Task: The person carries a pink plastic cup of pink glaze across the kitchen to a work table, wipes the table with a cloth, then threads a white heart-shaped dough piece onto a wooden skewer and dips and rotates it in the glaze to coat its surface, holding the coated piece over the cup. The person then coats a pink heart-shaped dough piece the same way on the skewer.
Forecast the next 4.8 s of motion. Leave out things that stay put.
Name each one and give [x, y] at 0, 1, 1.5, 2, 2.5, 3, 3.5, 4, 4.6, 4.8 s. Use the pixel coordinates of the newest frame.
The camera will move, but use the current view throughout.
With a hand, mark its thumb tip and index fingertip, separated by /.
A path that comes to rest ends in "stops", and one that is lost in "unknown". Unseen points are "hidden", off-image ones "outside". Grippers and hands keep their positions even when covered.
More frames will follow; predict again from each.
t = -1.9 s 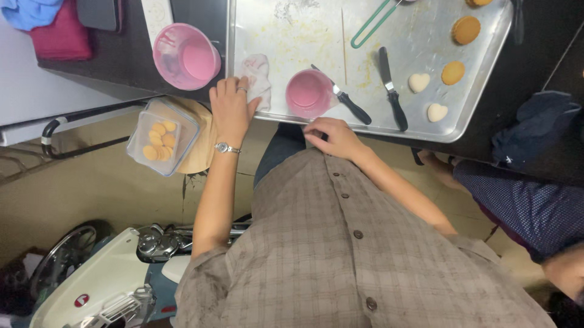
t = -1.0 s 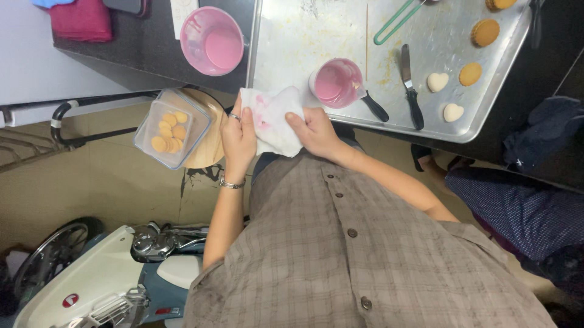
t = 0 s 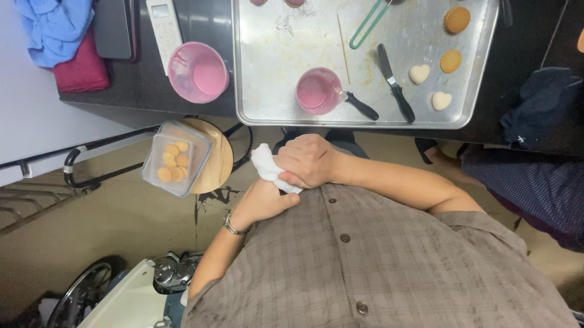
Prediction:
white cloth with pink stains: [269, 168] [254, 154] [263, 152] [268, 106] [276, 82] stops
wooden skewer: [344, 48] [344, 48] [344, 48] [344, 48] [341, 41] [524, 58] [552, 82] [547, 69] [536, 61] [534, 63]
left hand: [297, 197]/[298, 171] [264, 165]/[267, 141] [253, 161]/[252, 140] [255, 105]/[257, 92] [261, 109]/[254, 89] [390, 112]/[392, 97] [408, 90]/[414, 57] [411, 85]/[408, 58] [409, 68]/[402, 65] [412, 76]/[401, 67]
right hand: [278, 177]/[279, 163] [263, 175]/[253, 155] [275, 167]/[270, 148] [348, 84]/[351, 82] [349, 77]/[351, 72] [463, 104]/[476, 89] [524, 99]/[522, 94] [516, 88]/[514, 82] [510, 84]/[508, 78] [508, 83]/[505, 79]

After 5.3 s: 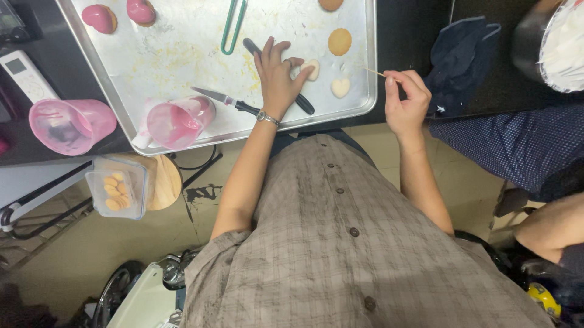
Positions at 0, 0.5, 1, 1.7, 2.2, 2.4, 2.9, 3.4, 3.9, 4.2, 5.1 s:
wooden skewer: [381, 75] [380, 73] [380, 73] [381, 73] [380, 73] [376, 73] [383, 93] [343, 124] [332, 129] [327, 126] [318, 109]
heart-shaped dough piece: [311, 70] [311, 68] [311, 68] [308, 67] [310, 68] [312, 67] [317, 62] [310, 70] [294, 72] [286, 70] [280, 67]
left hand: [311, 71]/[301, 65] [312, 73]/[301, 65] [308, 69]/[301, 65] [315, 66]/[302, 60] [318, 82]/[301, 61] [319, 79]/[308, 57] [315, 73]/[315, 51] [311, 81]/[303, 55] [302, 82]/[290, 53] [293, 80]/[279, 49] [280, 79]/[266, 48]
right hand: [389, 77]/[387, 74] [388, 73]/[386, 71] [388, 73]/[386, 71] [388, 72]/[386, 69] [386, 73]/[383, 70] [383, 74]/[381, 70] [401, 96]/[394, 92] [358, 127]/[360, 119] [356, 138]/[360, 127] [352, 130]/[353, 122] [338, 111]/[339, 108]

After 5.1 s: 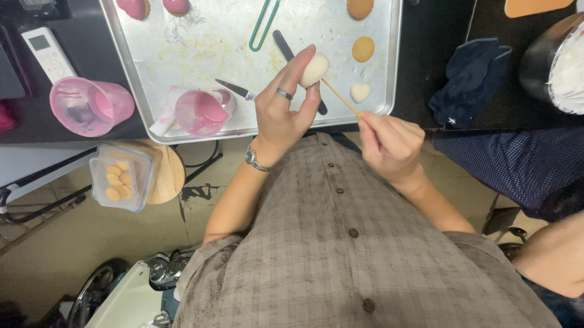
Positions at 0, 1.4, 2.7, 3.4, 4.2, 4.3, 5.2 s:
wooden skewer: [354, 111] [348, 104] hidden [409, 80] [350, 115] [354, 115] [358, 124]
heart-shaped dough piece: [314, 70] [315, 72] [376, 122] [372, 39] [300, 81] [302, 80] [309, 89]
left hand: [314, 82]/[308, 51] [312, 83]/[307, 49] [330, 104]/[336, 107] [267, 130]/[266, 122] [298, 114]/[258, 44] [295, 115]/[260, 46] [298, 127]/[261, 59]
right hand: [363, 117]/[366, 114] [360, 111]/[351, 117] [370, 123]/[367, 117] [436, 102]/[426, 97] [378, 136]/[370, 134] [380, 136]/[371, 133] [380, 145]/[371, 140]

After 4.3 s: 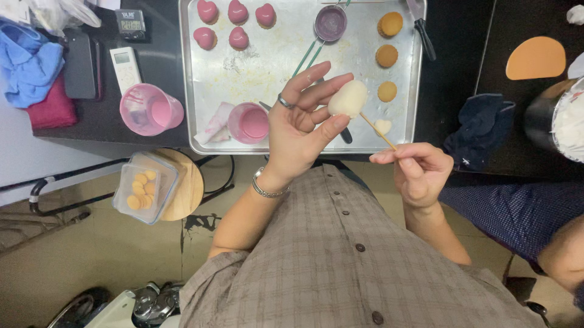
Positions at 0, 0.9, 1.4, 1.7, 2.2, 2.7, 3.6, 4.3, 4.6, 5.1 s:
wooden skewer: [383, 137] [387, 143] [384, 147] [384, 148] [384, 148] [380, 151] [392, 163] [463, 128] [473, 140] [462, 148]
heart-shaped dough piece: [348, 99] [354, 106] [351, 111] [351, 112] [351, 112] [347, 116] [353, 138] [402, 99] [414, 108] [413, 113]
pointed black-handled spatula: [266, 107] [266, 107] [266, 107] [266, 107] [266, 107] [266, 107] [266, 107] [266, 107] [297, 122] [315, 122]
left hand: [345, 120]/[325, 68] [348, 129]/[327, 74] [345, 133]/[327, 85] [344, 134]/[328, 83] [348, 137]/[328, 88] [344, 140]/[325, 91] [340, 166]/[326, 107] [304, 160]/[307, 142] [301, 148]/[313, 135] [323, 139]/[328, 137]
right hand: [405, 155]/[397, 153] [407, 161]/[398, 158] [404, 167]/[396, 160] [405, 166]/[396, 161] [404, 168]/[395, 163] [398, 168]/[389, 165] [414, 174]/[408, 167] [494, 132]/[478, 134] [500, 145]/[485, 147] [486, 155]/[476, 153]

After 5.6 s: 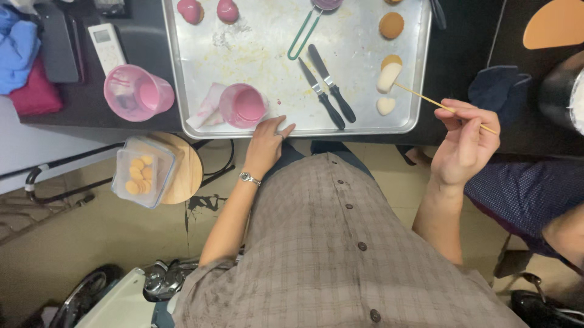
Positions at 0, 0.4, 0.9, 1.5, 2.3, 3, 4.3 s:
wooden skewer: [446, 108] [405, 93] [390, 101] [401, 106] [440, 110] [473, 98] [505, 68]
heart-shaped dough piece: [389, 77] [344, 73] [330, 84] [343, 81] [379, 82] [413, 65] [391, 37]
small pink plastic cup of glaze: [243, 105] [243, 105] [243, 105] [249, 99] [276, 106] [284, 107] [253, 107]
left hand: [277, 143]/[294, 127] [203, 125]/[200, 104] [205, 126]/[204, 98] [273, 112]/[248, 83] [299, 117]/[275, 81] [306, 120]/[282, 74] [286, 89]/[241, 40]
right hand: [476, 117]/[462, 112] [441, 98]/[426, 95] [424, 105]/[409, 103] [441, 114]/[426, 111] [484, 120]/[469, 115] [522, 117]/[505, 108] outside/[560, 74]

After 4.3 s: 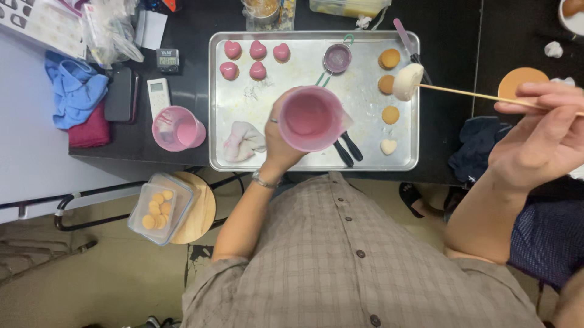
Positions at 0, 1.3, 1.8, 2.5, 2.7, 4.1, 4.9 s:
wooden skewer: [500, 99] [348, 132] [346, 132] [389, 140] [419, 148] [384, 124] [364, 138]
heart-shaped dough piece: [408, 81] [337, 124] [338, 130] [332, 124] [335, 125] [346, 138] [314, 146]
small pink plastic cup of glaze: [311, 118] [346, 141] [347, 145] [348, 143] [344, 139] [318, 148] [322, 143]
left hand: [323, 120]/[294, 81] [348, 138]/[325, 104] [350, 142]/[326, 107] [349, 143]/[320, 104] [348, 143]/[318, 102] [326, 162]/[303, 132] [278, 157]/[281, 142]
right hand: [572, 111]/[542, 102] [353, 140]/[362, 134] [351, 140]/[359, 136] [405, 149]/[403, 139] [459, 163]/[442, 143] [409, 115]/[398, 116] [398, 131]/[386, 132]

